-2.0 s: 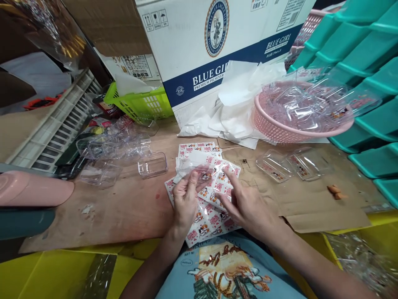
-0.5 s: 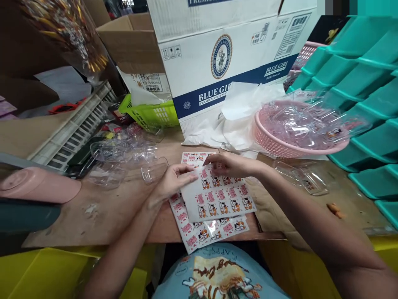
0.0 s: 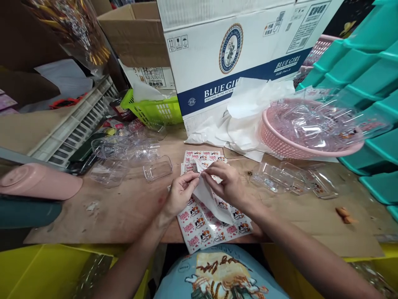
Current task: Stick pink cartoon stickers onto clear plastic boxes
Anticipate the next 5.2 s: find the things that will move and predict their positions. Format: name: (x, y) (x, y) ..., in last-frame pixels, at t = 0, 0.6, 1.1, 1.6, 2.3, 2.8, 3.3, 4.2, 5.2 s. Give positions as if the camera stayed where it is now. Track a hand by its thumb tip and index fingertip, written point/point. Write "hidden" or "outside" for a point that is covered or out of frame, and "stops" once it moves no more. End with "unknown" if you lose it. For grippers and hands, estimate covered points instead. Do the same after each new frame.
clear plastic box: (157, 168) (157, 168) (157, 168) (157, 168) (200, 181) (203, 184) (204, 184) (205, 185) (285, 190)
partly used pink cartoon sticker sheet: (211, 197) (218, 188) (212, 188) (195, 172) (195, 172) (195, 172) (195, 172) (195, 172) (198, 168)
pink cartoon sticker: hidden hidden hidden (236, 162) (205, 172) (207, 185) (207, 185) (208, 185) hidden
left hand: (201, 180)/(205, 177) (209, 184)/(210, 180) (208, 188)/(211, 166) (188, 182)/(186, 163) (191, 178)/(193, 173) (207, 192)/(205, 185) (209, 194)/(207, 185) (204, 189)/(205, 186) (193, 174)/(187, 163)
right hand: (205, 171)/(204, 175) (211, 172)/(213, 177) (220, 169)/(217, 170) (238, 165)/(235, 164) (223, 193)/(211, 171) (230, 207)/(217, 185) (226, 208)/(214, 187) (223, 204)/(214, 185) (274, 194)/(279, 173)

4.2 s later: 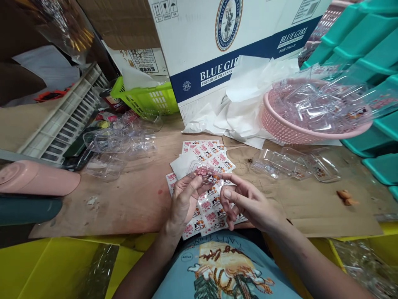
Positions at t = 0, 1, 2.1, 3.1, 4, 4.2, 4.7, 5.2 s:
clear plastic box: (204, 174) (286, 175) (285, 179) stops
clear plastic box: hidden hidden hidden hidden hidden hidden (145, 148) (160, 147)
partly used pink cartoon sticker sheet: (196, 161) (197, 157) (203, 176) (207, 187) (188, 174) stops
pink cartoon sticker: (207, 174) hidden hidden (281, 185) stops
pink cartoon sticker: hidden hidden hidden hidden (236, 126) (204, 130) (191, 126) (200, 94)
left hand: (203, 178)/(205, 175) (192, 164)/(186, 153) (202, 173)/(202, 168) (196, 166)/(196, 163) (169, 154)/(161, 140) (156, 143)/(154, 129) (154, 153)/(154, 140) (158, 161)/(157, 145)
right hand: (223, 192)/(213, 173) (275, 180)/(281, 158) (216, 154)/(213, 138) (212, 150)/(211, 155) (243, 140)/(241, 130) (210, 166)/(212, 135) (192, 159)/(194, 131) (181, 135)/(205, 102)

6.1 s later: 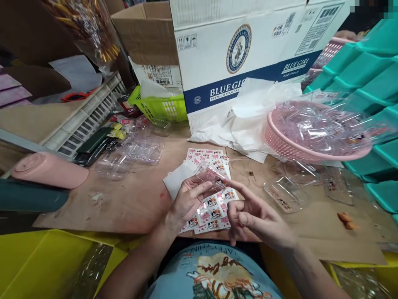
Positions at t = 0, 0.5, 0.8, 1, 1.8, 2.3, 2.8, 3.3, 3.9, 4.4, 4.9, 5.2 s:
clear plastic box: (206, 178) (210, 179) (212, 178) (212, 179) (208, 180) (209, 177) (295, 182) (303, 173) stops
partly used pink cartoon sticker sheet: (190, 177) (190, 177) (190, 177) (190, 177) (190, 177) (190, 177) (190, 177) (201, 185) (207, 199) (186, 167) (167, 160) (167, 160)
pink cartoon sticker: (215, 180) (215, 182) (216, 182) (215, 183) (214, 184) (215, 181) (301, 188) hidden hidden hidden hidden hidden
pink cartoon sticker: hidden hidden hidden hidden hidden hidden hidden hidden hidden hidden (222, 157) (211, 134)
left hand: (213, 183)/(214, 175) (218, 190)/(219, 182) (218, 190)/(220, 180) (218, 191)/(220, 181) (212, 181)/(218, 179) (212, 179)/(215, 177) (211, 179)/(203, 160) (197, 171)/(195, 169) (199, 169)/(201, 169) (209, 175)/(213, 159) (168, 161)/(169, 146) (154, 153)/(158, 154)
right hand: (240, 216)/(226, 179) (236, 212)/(224, 186) (235, 209)/(224, 184) (234, 208)/(223, 183) (229, 200)/(220, 184) (225, 207)/(223, 181) (292, 188)/(306, 163) (212, 164)/(210, 144) (204, 160)/(203, 164) (211, 166)/(207, 161) (228, 158)/(227, 157) (209, 168)/(217, 141)

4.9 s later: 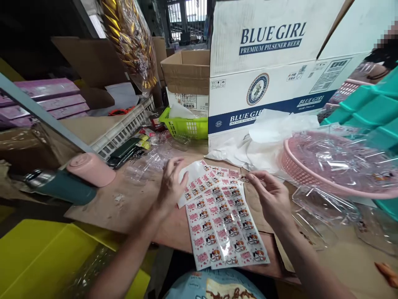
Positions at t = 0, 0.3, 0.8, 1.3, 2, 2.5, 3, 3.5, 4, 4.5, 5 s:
clear plastic box: hidden (173, 155) (204, 183) (219, 178) (225, 191) (226, 191) (225, 192) (227, 192) (226, 192) (224, 191) (280, 202)
clear plastic box: hidden (174, 155) (200, 179) (179, 168) stops
pink cartoon sticker: (239, 176) (231, 154) (226, 151) (240, 143) (232, 193) (230, 194) (229, 195) (231, 195) (230, 194) (227, 194) (280, 202)
left hand: (189, 174)/(191, 160) (176, 165)/(178, 166) (192, 167)/(194, 168) (214, 186)/(211, 177) (234, 201)/(234, 193) (235, 204)/(235, 193) (234, 204)/(235, 194) (235, 204)/(236, 194) (234, 204)/(234, 194) (227, 192)/(227, 194) (257, 208)/(257, 199)
right hand: (246, 178)/(244, 177) (228, 185)/(236, 161) (203, 196)/(227, 163) (220, 186)/(241, 150) (256, 221)/(240, 194) (252, 219)/(237, 195) (248, 218)/(236, 195) (247, 216)/(237, 195) (245, 215)/(235, 195) (238, 212)/(245, 189) (280, 214)/(289, 188)

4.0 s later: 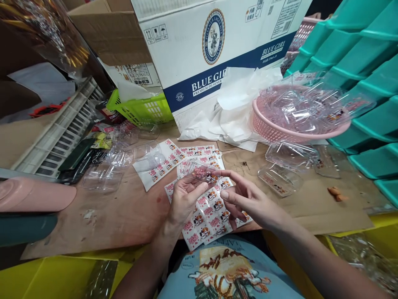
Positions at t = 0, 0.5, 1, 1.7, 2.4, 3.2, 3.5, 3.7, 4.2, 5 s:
clear plastic box: (200, 174) (197, 174) (254, 167) (274, 166) stops
clear plastic box: (152, 159) (152, 159) (152, 159) (152, 159) (129, 151) hidden hidden hidden hidden hidden
partly used pink cartoon sticker sheet: (159, 164) (159, 164) (159, 164) (159, 164) (170, 179) (204, 196) (203, 198) (203, 199) (182, 167) (180, 167)
pink cartoon sticker: (205, 175) (202, 175) (255, 167) hidden hidden hidden hidden hidden hidden hidden
left hand: (211, 184)/(209, 173) (202, 174)/(203, 175) (234, 180)/(233, 171) (187, 180)/(184, 179) (154, 154)/(147, 139) (201, 165)/(200, 162) (200, 167)/(201, 164) (203, 168)/(204, 164) (196, 154)/(214, 161) (193, 179)/(187, 159)
right hand: (221, 194)/(211, 174) (217, 190)/(222, 164) (256, 179)/(261, 151) (216, 175)/(212, 155) (199, 164)/(190, 166) (204, 164)/(203, 160) (200, 164)/(200, 163) (201, 161)/(203, 166) (216, 156)/(213, 154) (219, 153)/(219, 129)

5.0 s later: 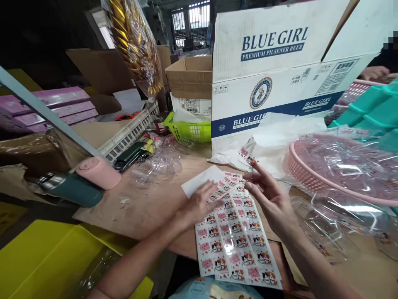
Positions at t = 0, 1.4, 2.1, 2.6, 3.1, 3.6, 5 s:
clear plastic box: hidden (215, 193) (227, 195) stops
pink cartoon sticker: (247, 156) (249, 144) (238, 195) (234, 197) stops
left hand: (218, 199)/(216, 179) (207, 168)/(227, 188) (235, 203)/(237, 196) (238, 206)/(241, 200) (238, 205)/(240, 198) (237, 204)/(237, 197) (240, 205)/(239, 198)
right hand: (252, 183)/(255, 162) (238, 203)/(252, 156) (265, 244)/(249, 200) (259, 243)/(245, 203) (257, 238)/(244, 202) (258, 238)/(244, 199) (254, 233)/(242, 199)

